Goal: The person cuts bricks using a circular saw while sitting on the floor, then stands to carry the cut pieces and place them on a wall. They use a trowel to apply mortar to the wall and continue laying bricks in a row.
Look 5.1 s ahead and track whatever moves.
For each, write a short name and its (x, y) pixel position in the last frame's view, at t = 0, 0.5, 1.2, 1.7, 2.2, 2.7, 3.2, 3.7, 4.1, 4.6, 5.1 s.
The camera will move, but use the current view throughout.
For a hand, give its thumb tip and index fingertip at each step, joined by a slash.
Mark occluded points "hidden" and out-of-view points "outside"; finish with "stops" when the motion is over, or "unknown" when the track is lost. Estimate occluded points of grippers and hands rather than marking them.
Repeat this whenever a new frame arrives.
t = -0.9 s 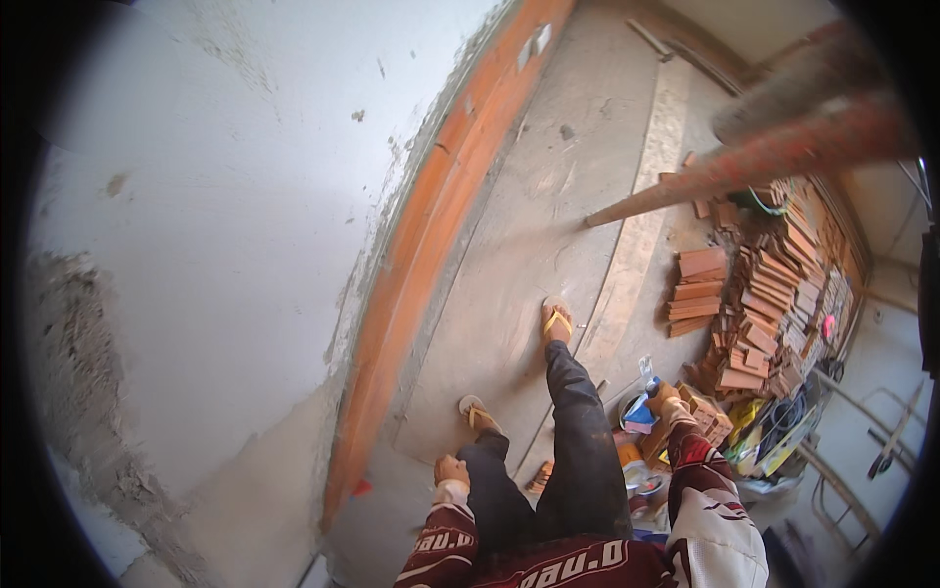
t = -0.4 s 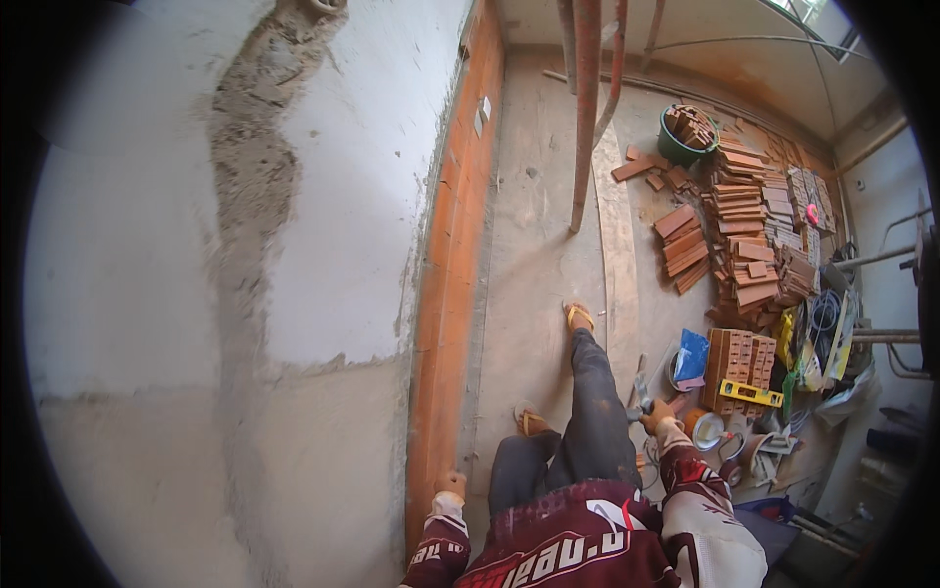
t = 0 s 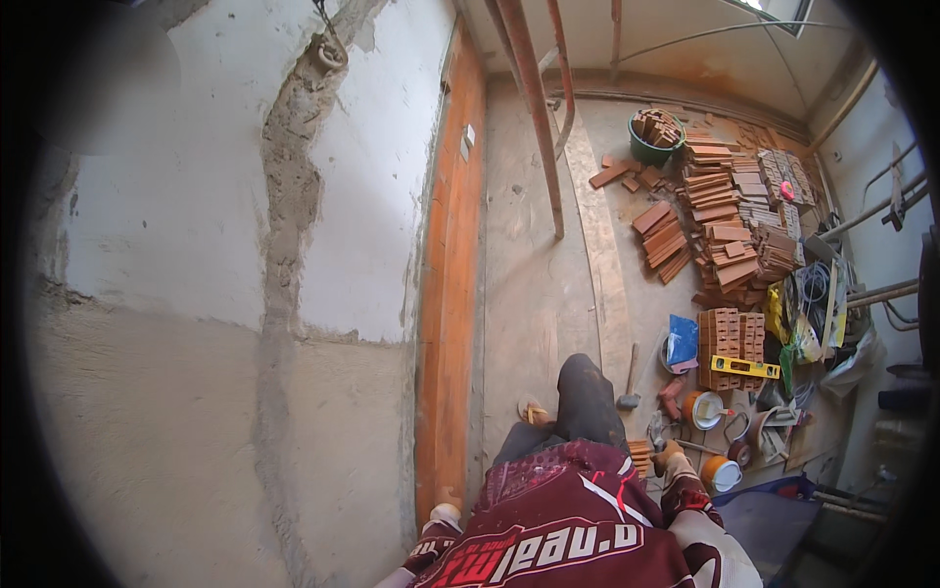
small metal trowel: (656, 432) (667, 393) (699, 368) (699, 326) (691, 304) (656, 315) (676, 305) (676, 305) (676, 305) (676, 305) hidden
small stack of thin terracotta bricks: (671, 259) (671, 259) (671, 259) (671, 259) (671, 259) (671, 259) (671, 259) (674, 256) (671, 260) (680, 249) (687, 205)
long thin terracotta brick: hidden hidden hidden hidden hidden (664, 248) (664, 248) (670, 249) (666, 253) (674, 242) (679, 198)
left hand: (456, 497)/(454, 499) (458, 423)/(454, 418) (506, 377)/(498, 374) (539, 249)/(533, 250) (573, 209)/(569, 210) (581, 278)/(562, 262) (568, 275)/(555, 265) (575, 292)/(560, 277) (582, 295)/(565, 282) (616, 248)/(609, 241) (646, 199)/(637, 202)
right hand: (650, 458)/(662, 448) (664, 409)/(671, 398) (693, 390)/(702, 386) (693, 334)/(696, 347) (685, 313)/(692, 318) (655, 324)/(658, 329) (654, 285)/(671, 289) (657, 250)/(674, 265) (665, 260)/(667, 267) (676, 251)/(672, 256) (683, 208)/(685, 211)

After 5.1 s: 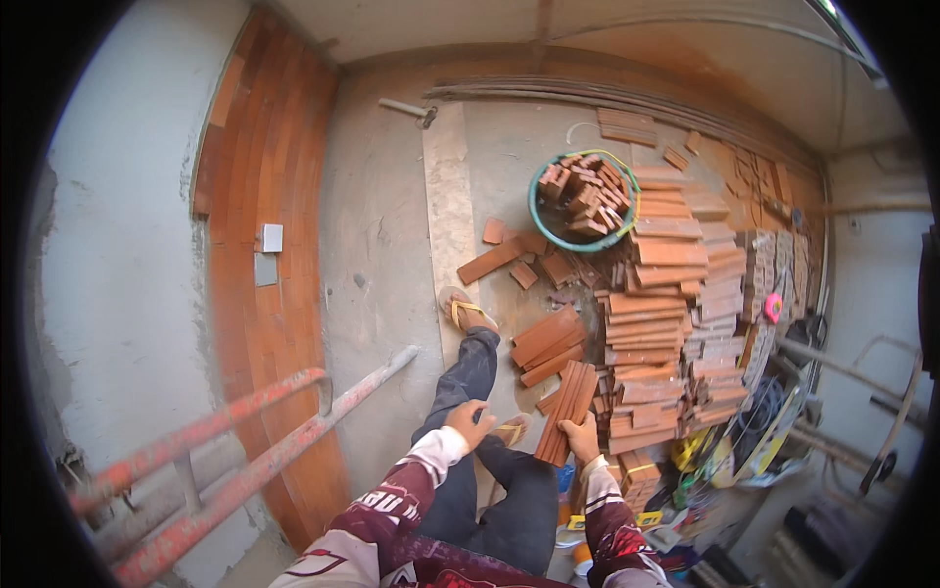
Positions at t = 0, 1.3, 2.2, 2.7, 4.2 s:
small stack of thin terracotta bricks: (571, 415) (405, 226) (405, 312) (407, 313) (323, 274)
long thin terracotta brick: (558, 410) (373, 182) (346, 190) (314, 237) (180, 256)
left hand: (495, 420)/(485, 407) (381, 207)/(388, 222) (412, 302)/(403, 327) (422, 307)/(411, 330) (175, 313)/(182, 315)
right hand: (561, 423)/(569, 410) (383, 179)/(387, 188) (369, 174)/(353, 181) (333, 215)/(316, 230) (185, 205)/(182, 202)

